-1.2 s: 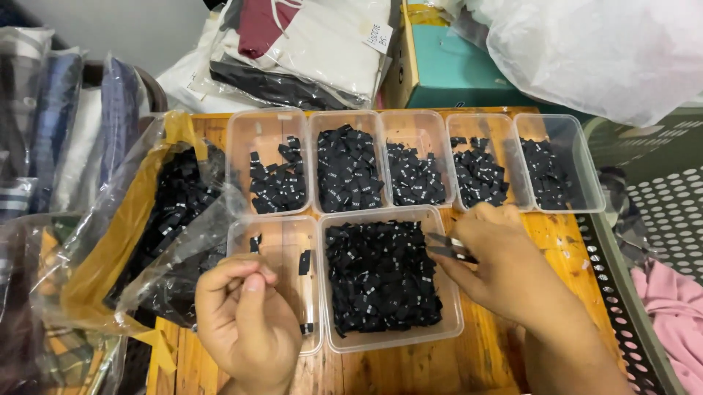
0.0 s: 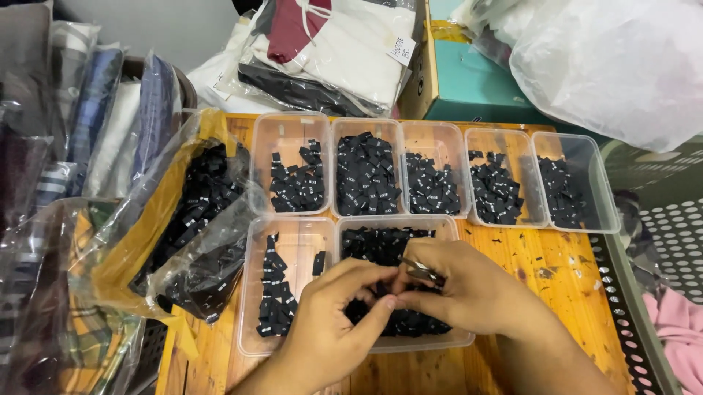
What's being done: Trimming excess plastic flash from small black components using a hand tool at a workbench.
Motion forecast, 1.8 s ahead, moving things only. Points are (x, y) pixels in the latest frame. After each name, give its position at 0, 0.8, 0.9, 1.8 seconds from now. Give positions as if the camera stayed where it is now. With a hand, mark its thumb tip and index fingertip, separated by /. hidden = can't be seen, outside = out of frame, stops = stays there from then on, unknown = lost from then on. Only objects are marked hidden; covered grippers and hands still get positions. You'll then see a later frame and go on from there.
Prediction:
small metal snips: (424, 273) (389, 281) (384, 280) (381, 289)
small black label piece: (383, 287) (366, 268) (363, 267) (359, 277)
left hand: (391, 299)/(396, 269) (353, 275)/(340, 275) (351, 275)/(337, 271) (353, 284)/(334, 280)
right hand: (391, 302)/(401, 295) (402, 293)/(389, 303) (394, 294)/(381, 295) (385, 307)/(374, 293)

